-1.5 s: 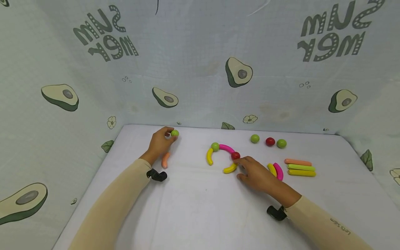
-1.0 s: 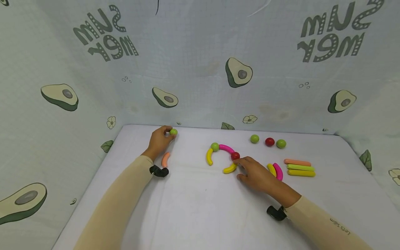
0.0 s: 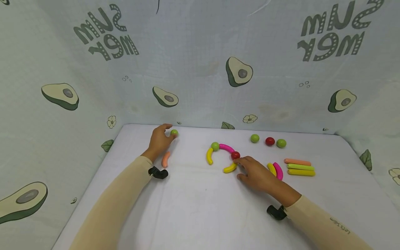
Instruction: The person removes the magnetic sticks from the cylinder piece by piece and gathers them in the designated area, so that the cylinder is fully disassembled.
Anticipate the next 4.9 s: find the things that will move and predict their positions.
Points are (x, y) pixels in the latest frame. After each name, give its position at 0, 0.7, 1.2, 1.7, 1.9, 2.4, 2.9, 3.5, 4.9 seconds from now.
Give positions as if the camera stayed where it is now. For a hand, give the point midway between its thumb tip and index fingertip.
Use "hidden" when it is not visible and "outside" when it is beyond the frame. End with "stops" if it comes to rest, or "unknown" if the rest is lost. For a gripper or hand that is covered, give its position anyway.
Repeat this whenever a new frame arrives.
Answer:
yellow curved magnetic stick: (209, 156) (209, 156) (209, 156) (209, 157) (209, 157) (209, 157) (209, 156) (207, 160) (185, 156)
left hand: (181, 130) (207, 146) (216, 156) (218, 157) (218, 157) (220, 158) (220, 158) (218, 161) (194, 158)
right hand: (243, 171) (243, 170) (241, 161) (230, 150) (226, 149) (223, 147) (222, 147) (223, 147) (226, 149)

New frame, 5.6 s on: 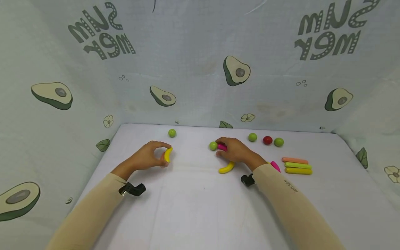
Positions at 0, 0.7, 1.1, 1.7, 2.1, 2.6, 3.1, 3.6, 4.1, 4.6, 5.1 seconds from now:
yellow curved magnetic stick: (167, 154) (158, 156) stops
yellow curved magnetic stick: (227, 168) (227, 168) (227, 168) (227, 168) (227, 169) (216, 169) (208, 169) (210, 169) (209, 170) (205, 169) (203, 171)
red magnetic ball: hidden hidden hidden hidden hidden (227, 163) (219, 166) stops
pink curved magnetic stick: (223, 147) (223, 147) (222, 148) (223, 148) (224, 148) (225, 151) (224, 157) stops
left hand: (176, 157) (167, 159) (166, 160) (166, 162) (167, 149) (193, 161) (209, 172) (218, 171) (216, 171) (213, 168) (214, 173)
right hand: (224, 148) (224, 148) (224, 148) (225, 148) (229, 152) (228, 155) (226, 160) (225, 167) stops

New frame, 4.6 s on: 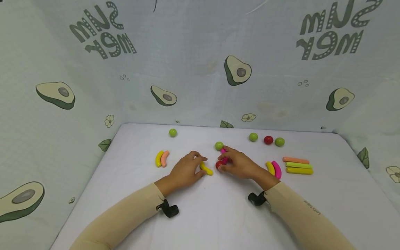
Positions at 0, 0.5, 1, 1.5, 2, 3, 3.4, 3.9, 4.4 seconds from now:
yellow curved magnetic stick: (206, 169) (204, 171) (199, 171) (196, 170) (185, 162) (168, 156) (162, 155) (157, 154) (154, 157)
left hand: (214, 168) (215, 173) (212, 174) (207, 172) (196, 165) (177, 158) (172, 157) (165, 156) (162, 158)

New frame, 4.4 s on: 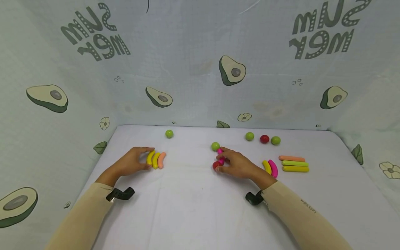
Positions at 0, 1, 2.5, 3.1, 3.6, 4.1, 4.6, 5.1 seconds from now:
red magnetic ball: (217, 165) (217, 166) (214, 167) (213, 167) (211, 168) (211, 168) (211, 170) (206, 169)
left hand: (159, 160) (162, 157) (221, 169) (222, 170) (220, 170) (219, 171) (219, 173) (214, 170)

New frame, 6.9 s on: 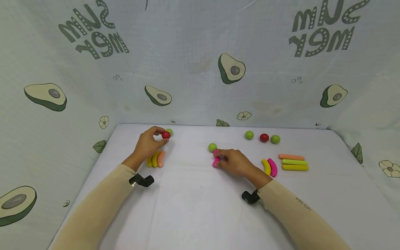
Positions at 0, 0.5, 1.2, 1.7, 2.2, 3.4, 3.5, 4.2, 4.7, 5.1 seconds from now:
left hand: (172, 136) (166, 132) (165, 133) (166, 134) (166, 130) (210, 147) (211, 148) (219, 148) stops

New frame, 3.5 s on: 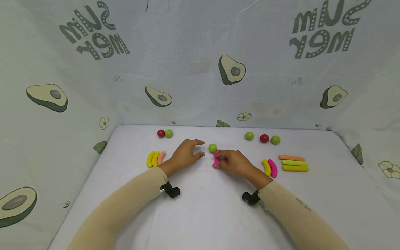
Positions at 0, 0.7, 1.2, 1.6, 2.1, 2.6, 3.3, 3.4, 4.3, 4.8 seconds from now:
green magnetic ball: (212, 148) (213, 148) (213, 148) (212, 148) (213, 148) (209, 142) (193, 132) (191, 131) (182, 130) (181, 132)
left hand: (211, 149) (219, 149) (221, 149) (222, 148) (221, 148) (216, 141) (200, 131) (198, 130) (189, 130) (188, 132)

